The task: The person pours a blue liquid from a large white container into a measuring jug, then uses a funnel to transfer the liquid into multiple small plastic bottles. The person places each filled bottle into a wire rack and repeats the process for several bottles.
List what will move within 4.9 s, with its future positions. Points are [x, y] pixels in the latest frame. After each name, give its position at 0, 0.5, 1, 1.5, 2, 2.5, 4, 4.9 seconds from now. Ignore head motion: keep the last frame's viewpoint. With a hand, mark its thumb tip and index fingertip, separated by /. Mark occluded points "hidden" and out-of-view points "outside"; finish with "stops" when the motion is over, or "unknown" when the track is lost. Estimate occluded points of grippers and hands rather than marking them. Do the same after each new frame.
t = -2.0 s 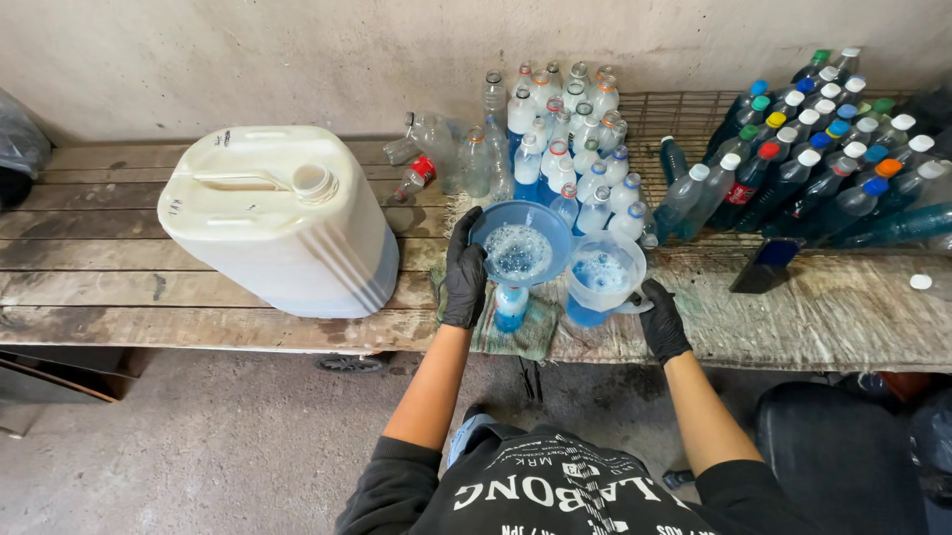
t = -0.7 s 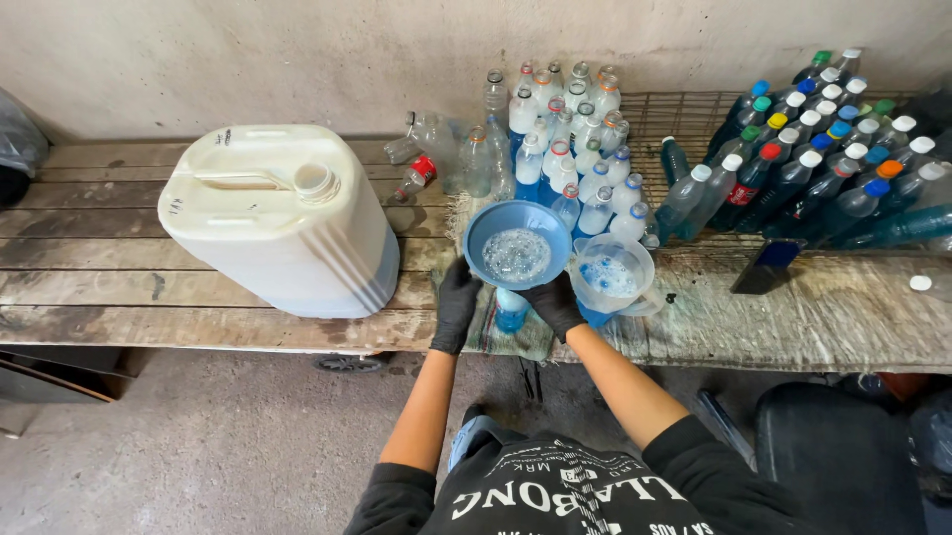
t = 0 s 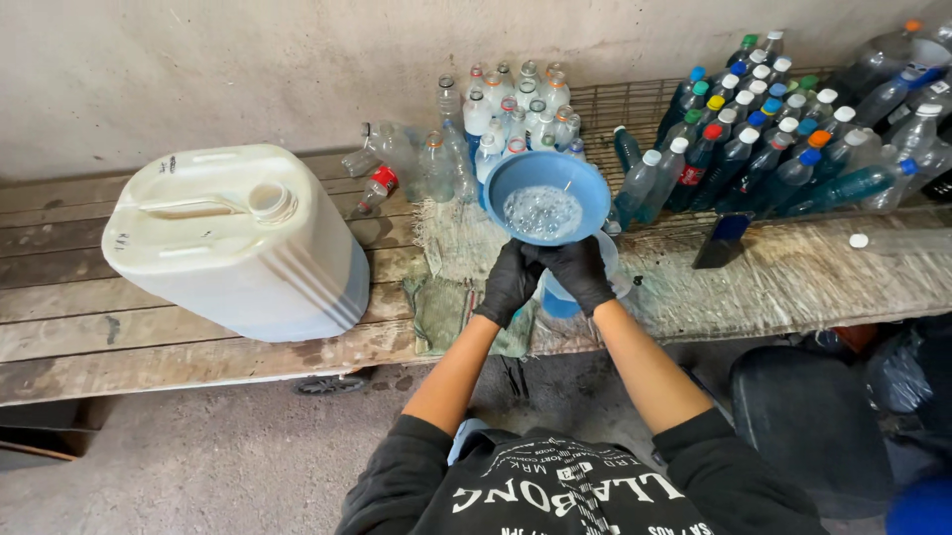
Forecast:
blue plastic funnel: [546, 199] [643, 149] [627, 182] [611, 201] [609, 190] [603, 179] [619, 193] [507, 256]
small clear plastic bottle: [522, 290] [545, 253] [520, 248] [494, 215] [496, 188] stops
small clear plastic bottle: [437, 168] [437, 168] [437, 168] [437, 168] [437, 168] [437, 168] [442, 200] [490, 312]
left hand: [549, 251]/[543, 237] [566, 229]/[555, 224] [544, 221]/[529, 215] [509, 193]/[496, 189] [509, 167]/[497, 167] [508, 169]/[494, 163] [449, 184]/[441, 177] [498, 295]/[486, 274]
right hand: [520, 242]/[540, 217] [594, 202]/[608, 206] [590, 227]/[604, 232] [600, 223]/[590, 231] [565, 219]/[578, 238] [590, 212]/[588, 215] [576, 221]/[594, 231] [485, 265]/[500, 254]

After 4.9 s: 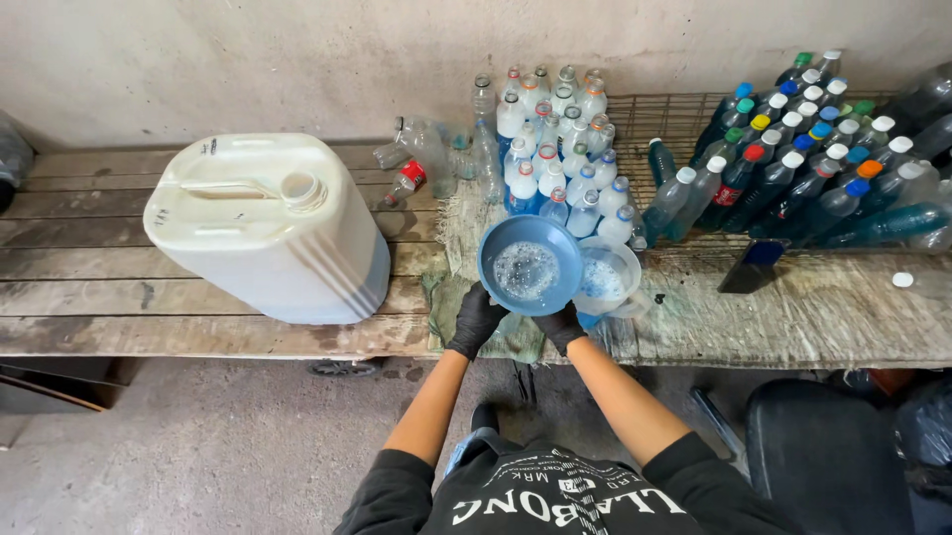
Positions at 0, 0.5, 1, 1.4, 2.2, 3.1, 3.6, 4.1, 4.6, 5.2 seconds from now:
blue plastic funnel: [530, 266] [521, 279] [511, 276] [511, 272] [503, 276] [501, 274] stops
clear plastic measuring jug: [604, 282] [604, 282] [604, 282] [604, 282] [595, 292] [611, 287] [613, 290] [612, 285] [612, 270] [623, 265]
left hand: [516, 302]/[507, 279] [467, 276]/[459, 244] [472, 276]/[472, 236] [477, 273]/[473, 233] [470, 269]/[467, 241] [465, 264]/[465, 235] [464, 261]/[466, 234] [454, 259]/[462, 232] [455, 261]/[460, 234] unknown
right hand: [506, 272]/[522, 263] [500, 279]/[512, 258] [529, 302]/[537, 270] [638, 300]/[666, 284] [621, 294]/[625, 297] [606, 243]/[636, 236] [596, 251]/[624, 245] [593, 249]/[621, 238] [595, 229]/[624, 221] [604, 221]/[635, 215]

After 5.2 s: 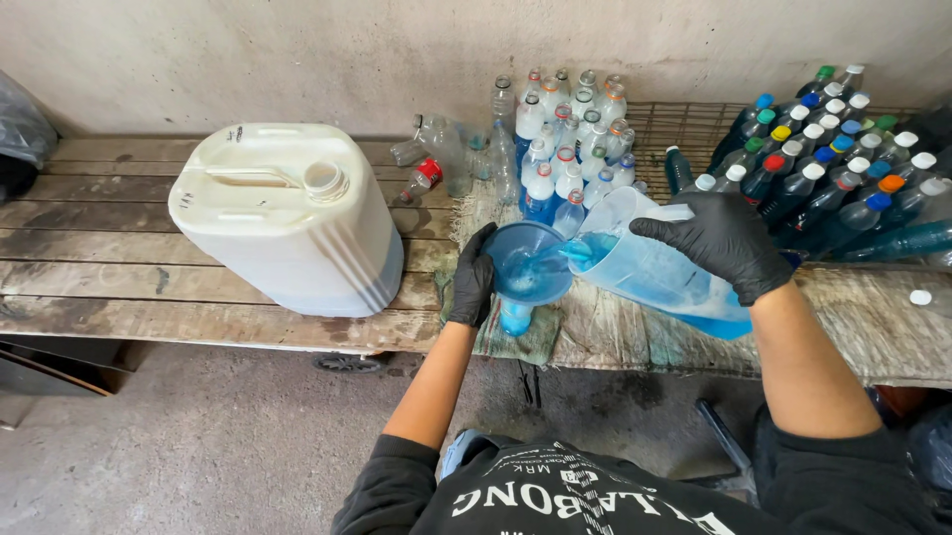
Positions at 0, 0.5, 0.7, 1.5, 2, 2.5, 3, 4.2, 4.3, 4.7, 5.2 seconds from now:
blue plastic funnel: [526, 265] [527, 265] [527, 265] [528, 263] [529, 262] [530, 259] [529, 259] [514, 236] [501, 224] [469, 243] [468, 255]
clear plastic measuring jug: [654, 263] [651, 265] [649, 266] [648, 273] [642, 262] [621, 275] [617, 279] [626, 274] stops
small clear plastic bottle: [516, 315] [516, 315] [516, 315] [516, 315] [516, 315] [516, 315] [516, 315] [518, 305] [517, 302] [523, 283] [534, 228]
right hand: [638, 218]/[668, 213] [636, 220]/[664, 218] [632, 223]/[663, 224] [637, 227]/[658, 227] [673, 231]/[682, 236] [650, 259]/[652, 281] [656, 280]/[651, 300] [514, 296]/[533, 269] [512, 292]/[528, 275] [520, 265]/[531, 252] [525, 212]/[543, 197]

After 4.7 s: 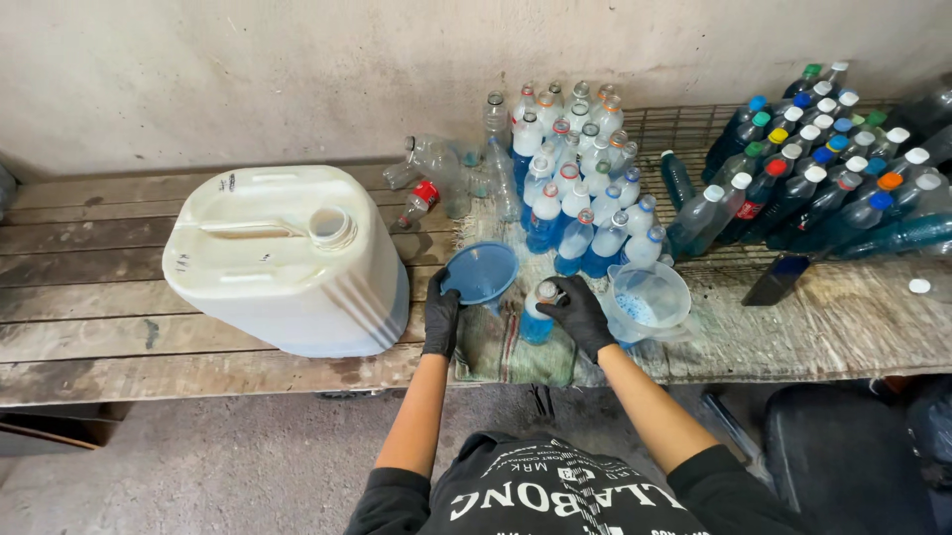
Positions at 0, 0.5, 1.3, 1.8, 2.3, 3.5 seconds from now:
blue plastic funnel: [479, 275] [477, 286] [477, 301] [478, 301] [470, 257] [469, 248]
small clear plastic bottle: [540, 314] [542, 253] stops
left hand: [455, 289]/[446, 265] [453, 300]/[448, 279] [451, 317]/[448, 293] [451, 315]/[449, 292] [445, 275]/[441, 251] [445, 264]/[438, 241]
right hand: [536, 297]/[545, 282] [534, 239]/[550, 221] [541, 231]/[558, 216] [539, 220]/[553, 207] [495, 171]/[504, 159] [499, 95]/[494, 89]

